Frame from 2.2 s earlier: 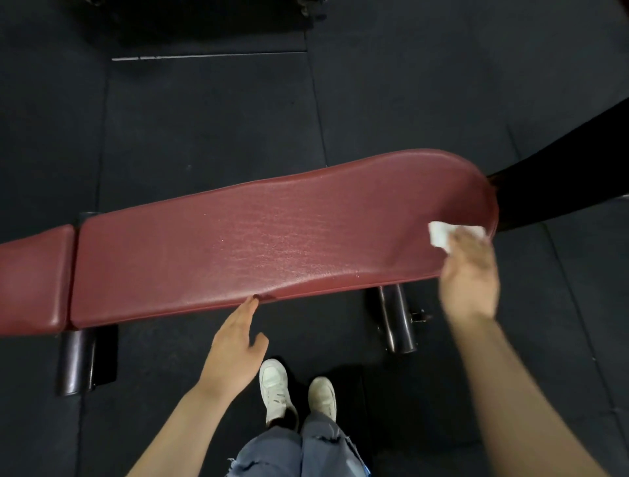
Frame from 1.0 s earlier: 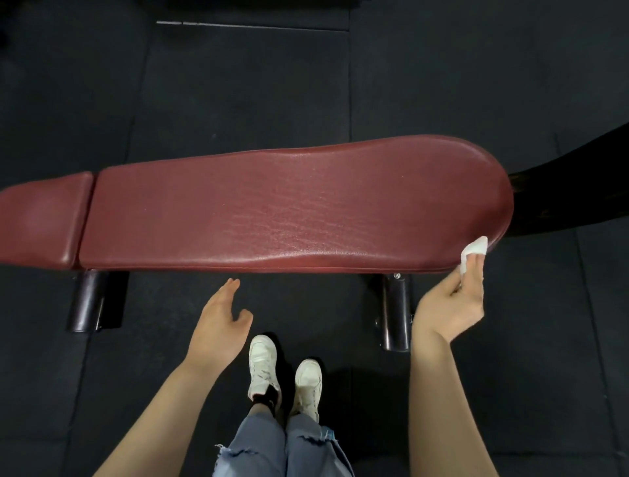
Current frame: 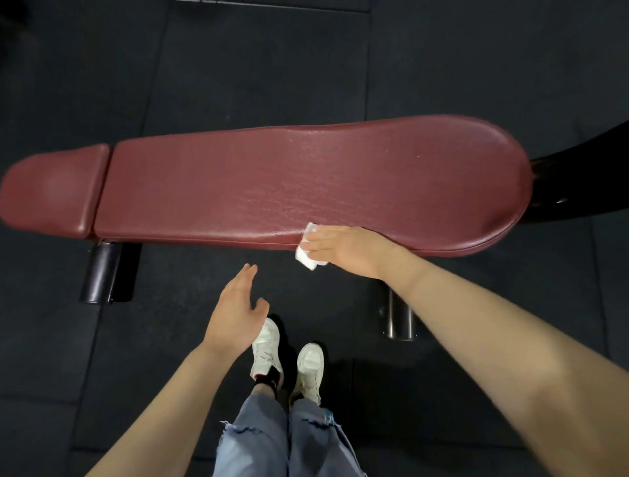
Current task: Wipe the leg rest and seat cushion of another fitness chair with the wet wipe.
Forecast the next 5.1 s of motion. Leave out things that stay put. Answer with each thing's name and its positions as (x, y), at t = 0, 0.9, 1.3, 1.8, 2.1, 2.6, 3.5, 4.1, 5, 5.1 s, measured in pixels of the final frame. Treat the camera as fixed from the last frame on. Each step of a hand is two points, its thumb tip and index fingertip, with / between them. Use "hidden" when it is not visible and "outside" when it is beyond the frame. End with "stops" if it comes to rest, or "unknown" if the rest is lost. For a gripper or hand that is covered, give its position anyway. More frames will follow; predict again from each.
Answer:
white wet wipe: (310, 247) (358, 205) (264, 235) (259, 147) (263, 163) (281, 184) (340, 215) (380, 259) (424, 121) (427, 107)
left hand: (260, 298)/(253, 262) (282, 276)/(281, 240) (237, 238)/(234, 207) (230, 213)/(233, 185) (239, 208)/(241, 177) (257, 209)/(255, 176) (300, 211)/(295, 177) (336, 203)/(334, 167) (366, 201)/(371, 160) (368, 204)/(374, 163)
right hand: (341, 257)/(311, 249) (382, 212)/(367, 199) (284, 236)/(273, 232) (278, 150)/(269, 149) (277, 162)/(277, 168) (309, 187)/(298, 191) (370, 217)/(353, 225) (415, 264)/(398, 266) (445, 129)/(442, 119) (443, 118)/(443, 108)

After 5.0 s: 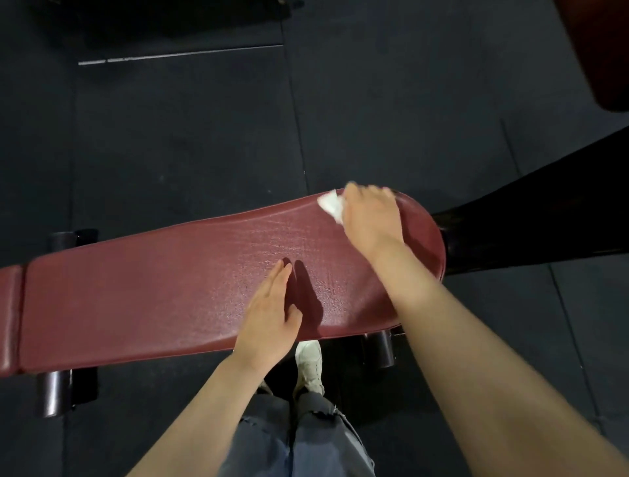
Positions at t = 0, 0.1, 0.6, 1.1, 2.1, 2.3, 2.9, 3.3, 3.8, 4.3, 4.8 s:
white wet wipe: (332, 205) (332, 191) (358, 226) (406, 304) (435, 261) (400, 200) (442, 266) (437, 304) (258, 303) (38, 391) (0, 381)
left hand: (291, 301)/(288, 259) (294, 303)/(291, 260) (315, 299)/(312, 259) (338, 306)/(337, 263) (337, 298)/(339, 257) (341, 297)/(344, 255) (336, 308)/(337, 265) (317, 312)/(314, 268) (201, 346)/(194, 301) (16, 405)/(12, 397) outside
right hand: (353, 210)/(349, 200) (349, 199)/(348, 188) (381, 237)/(378, 233) (422, 324)/(421, 321) (443, 270)/(446, 266) (407, 199)/(406, 200) (461, 280)/(459, 259) (450, 297)/(445, 321) (268, 292)/(255, 282) (54, 375)/(59, 367) (23, 368)/(15, 360)

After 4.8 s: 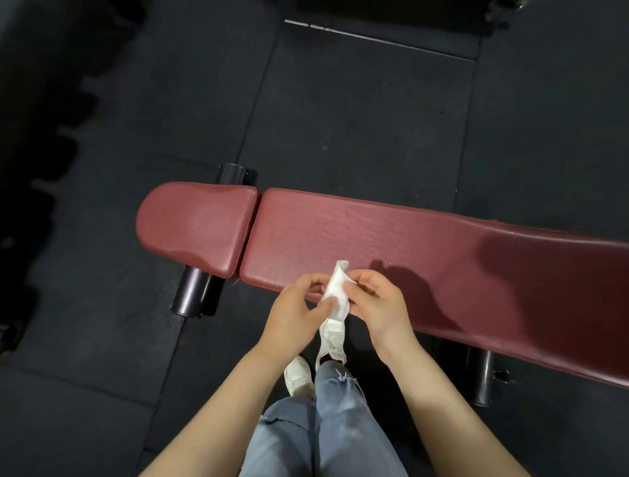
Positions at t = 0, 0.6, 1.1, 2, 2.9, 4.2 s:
white wet wipe: (337, 291) (406, 227) (393, 205) (333, 216) (346, 230) (241, 237)
left hand: (334, 298)/(335, 282) (324, 247)/(327, 233) (275, 253)/(279, 235) (241, 269)/(244, 251) (246, 289)/(245, 263) (234, 291)/(238, 265)
right hand: (346, 287)/(345, 278) (414, 226)/(416, 225) (393, 216)/(399, 215) (346, 222)/(345, 220) (352, 232)/(354, 235) (244, 258)/(242, 251)

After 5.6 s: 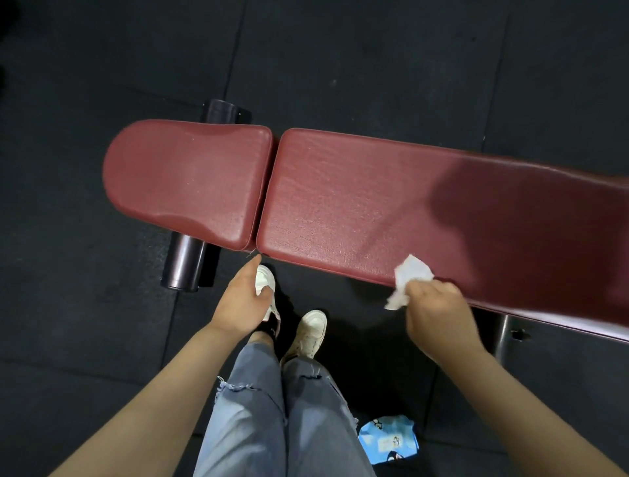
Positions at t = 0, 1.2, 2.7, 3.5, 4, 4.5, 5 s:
white wet wipe: (408, 278) (282, 130) (349, 146) (378, 250) (412, 238) (446, 177) (482, 135)
left hand: (266, 285)/(257, 251) (255, 285)/(250, 251) (284, 252)/(282, 211) (327, 257)/(329, 214) (340, 262)/(343, 220) (343, 265)/(346, 223) (358, 264)/(366, 220)
right hand: (420, 306)/(414, 308) (296, 130)/(297, 131) (372, 159)/(365, 150) (392, 287)/(384, 275) (415, 274)/(416, 264) (455, 203)/(458, 193) (494, 146)/(500, 138)

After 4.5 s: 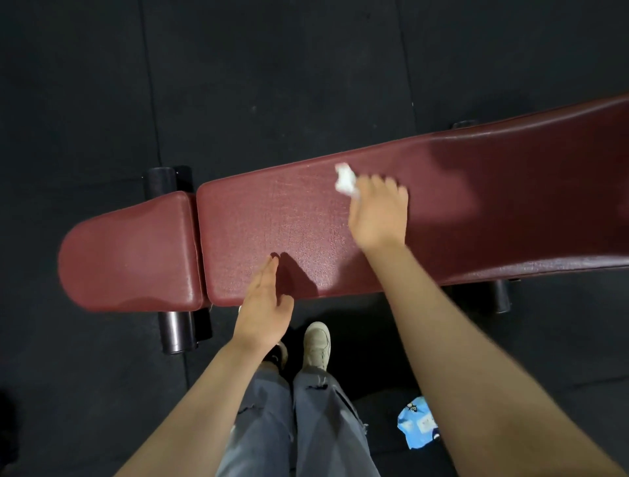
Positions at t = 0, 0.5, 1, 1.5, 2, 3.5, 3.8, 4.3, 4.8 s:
white wet wipe: (346, 180) (367, 128) (402, 242) (406, 312) (185, 439) outside outside outside outside
left hand: (282, 294)/(273, 254) (294, 288)/(289, 246) (303, 308)/(297, 265) (308, 352)/(298, 298) (159, 469)/(158, 405) outside outside outside outside
right hand: (362, 200)/(363, 189) (380, 135)/(384, 125) (406, 272)/(405, 269) (408, 315)/(415, 338) (203, 437)/(211, 416) outside outside outside outside

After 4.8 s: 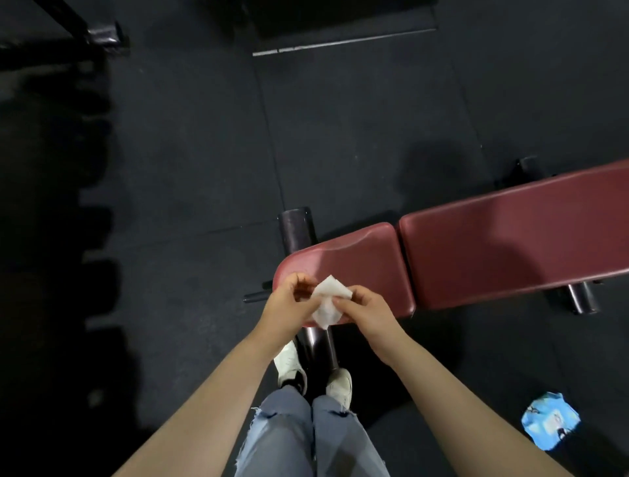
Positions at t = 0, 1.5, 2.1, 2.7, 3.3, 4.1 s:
white wet wipe: (329, 300) (389, 234) (339, 261) (287, 290) (269, 303) (299, 305)
left hand: (317, 298)/(317, 283) (288, 317)/(279, 297) (286, 334)/(276, 312) (284, 332)/(279, 309) (287, 333)/(287, 314) (274, 321)/(269, 304)
right hand: (335, 302)/(335, 301) (395, 240)/(399, 239) (350, 265)/(346, 263) (299, 299)/(295, 299) (283, 311)/(277, 308) (309, 310)/(306, 310)

